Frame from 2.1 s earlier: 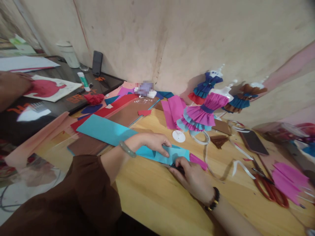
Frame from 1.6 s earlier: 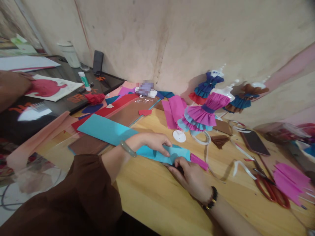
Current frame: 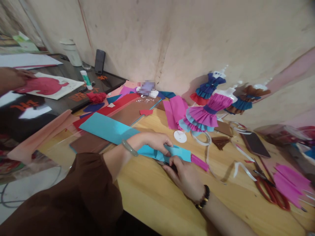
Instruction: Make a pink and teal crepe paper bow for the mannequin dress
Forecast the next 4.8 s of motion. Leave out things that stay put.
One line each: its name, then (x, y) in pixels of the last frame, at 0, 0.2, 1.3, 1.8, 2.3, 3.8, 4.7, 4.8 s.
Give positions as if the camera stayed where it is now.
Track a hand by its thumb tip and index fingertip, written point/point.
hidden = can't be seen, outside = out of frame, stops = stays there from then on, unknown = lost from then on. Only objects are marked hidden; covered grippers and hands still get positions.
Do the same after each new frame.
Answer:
small teal crepe paper piece: (172, 152) (172, 151) (173, 151) (177, 147) (165, 137) hidden (176, 180) (178, 189)
long teal crepe paper strip: (120, 132) (120, 132) (120, 132) (120, 132) (120, 132) hidden (137, 134) (137, 134)
small black thread snips: (169, 166) (169, 165) (167, 166) (211, 163) (222, 150) stops
white double-sided tape strip: (207, 155) (207, 155) (207, 155) (207, 155) (207, 155) (207, 155) (220, 157) (220, 158)
left hand: (167, 156)/(169, 157) (167, 156)/(169, 157) (168, 155)/(168, 156) (170, 148)/(164, 147) (156, 137)/(155, 138) unknown
right hand: (165, 165)/(169, 167) (165, 164)/(169, 167) (164, 167)/(169, 165) (210, 162)/(209, 161) (226, 154)/(223, 149) (216, 169)/(214, 153) (229, 166)/(218, 164) (229, 166)/(217, 163)

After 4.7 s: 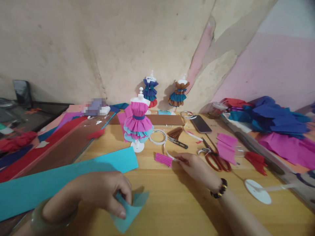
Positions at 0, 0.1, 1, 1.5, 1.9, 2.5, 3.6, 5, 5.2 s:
small teal crepe paper piece: (129, 211) (135, 220) (141, 212) (141, 212) (141, 212) (141, 212) (135, 231) (155, 187) (157, 187)
pleated pink crepe paper piece: (163, 159) (163, 159) (166, 162) (163, 167) (159, 161) (156, 160) (154, 158) (150, 158) (150, 158)
white double-sided tape strip: (171, 157) (172, 157) (173, 158) (175, 158) (185, 155) (189, 158) (171, 163) stops
left hand: (125, 218)/(129, 211) (138, 200)/(140, 192) (165, 160)/(166, 162) (164, 163)/(163, 170) (158, 158)/(157, 163) (157, 162)/(159, 162) (151, 159)/(155, 158) (153, 175)/(157, 172) (151, 176)/(157, 176)
right hand: (181, 161)/(174, 163) (181, 161)/(173, 162) (182, 162)/(172, 163) (185, 159)/(179, 160) (196, 161)/(191, 164) (195, 162)/(190, 167) (145, 203)/(147, 204) (158, 171)/(159, 173) (158, 172)/(160, 176)

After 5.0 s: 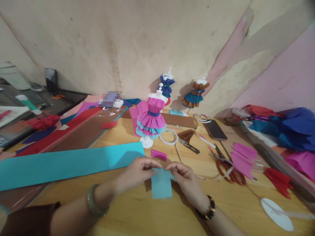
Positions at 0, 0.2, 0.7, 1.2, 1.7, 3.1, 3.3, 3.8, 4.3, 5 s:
small teal crepe paper piece: (161, 184) (163, 184) (160, 183) (158, 183) (158, 184) (161, 177) (160, 176) (155, 176) (158, 176) (158, 176)
left hand: (160, 171)/(164, 169) (158, 172)/(164, 173) (155, 173)/(162, 175) (159, 177)/(161, 171) (161, 171)/(159, 173) (157, 180)/(154, 180) (155, 175)/(158, 175) (151, 162)/(153, 163) (155, 188)/(153, 191) (152, 185)/(152, 194)
right hand: (166, 169)/(166, 171) (167, 169)/(167, 174) (166, 171)/(165, 175) (166, 171)/(165, 173) (164, 173)/(164, 167) (165, 170)/(163, 173) (165, 171)/(164, 173) (162, 184)/(157, 185) (163, 187)/(160, 192) (164, 185)/(161, 189)

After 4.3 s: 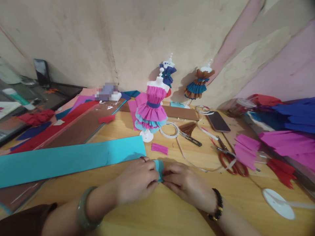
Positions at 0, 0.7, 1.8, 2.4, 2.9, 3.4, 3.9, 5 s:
left hand: (155, 181)/(154, 185) (153, 179)/(153, 188) (149, 179)/(149, 184) (151, 177)/(149, 184) (152, 178)/(149, 180) (152, 178)/(148, 182) (149, 181)/(148, 182) (157, 167)/(160, 171)
right hand: (164, 181)/(161, 185) (165, 179)/(162, 183) (167, 179)/(168, 183) (167, 178)/(169, 183) (171, 179)/(168, 182) (167, 189)/(163, 187) (169, 185)/(169, 190) (166, 170)/(164, 169)

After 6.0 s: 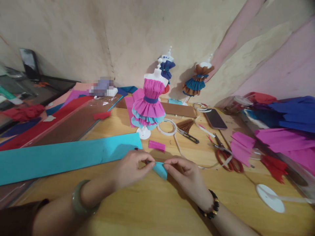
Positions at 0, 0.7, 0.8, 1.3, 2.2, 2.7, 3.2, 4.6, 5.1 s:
left hand: (153, 163)/(155, 167) (156, 162)/(155, 165) (156, 162)/(155, 163) (157, 160)/(155, 159) (154, 162)/(156, 158) (156, 166)/(161, 168) (157, 165)/(160, 168) (155, 164)/(156, 162) (154, 162)/(156, 160)
right hand: (165, 165)/(163, 166) (163, 163)/(161, 162) (164, 163)/(161, 161) (166, 165)/(164, 160) (167, 164)/(164, 158) (163, 170)/(159, 163) (166, 167)/(162, 165) (165, 164)/(163, 163) (165, 165)/(161, 162)

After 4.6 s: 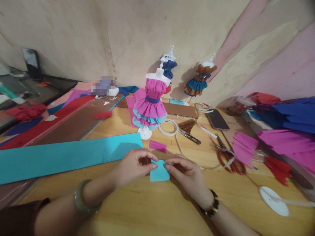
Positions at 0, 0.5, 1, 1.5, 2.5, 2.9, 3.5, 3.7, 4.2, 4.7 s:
left hand: (156, 164)/(157, 163) (156, 163)/(157, 161) (154, 161)/(157, 163) (155, 161)/(155, 163) (156, 162)/(159, 160) (155, 161)/(159, 159) (157, 164)/(160, 159) (157, 162)/(159, 160) (158, 167)/(163, 160) (159, 167)/(162, 170)
right hand: (166, 165)/(164, 164) (166, 165)/(163, 163) (166, 165)/(163, 166) (167, 164)/(166, 167) (166, 165)/(164, 162) (167, 166)/(166, 161) (168, 165)/(166, 162) (166, 165)/(165, 164) (170, 170)/(166, 158) (164, 172)/(159, 167)

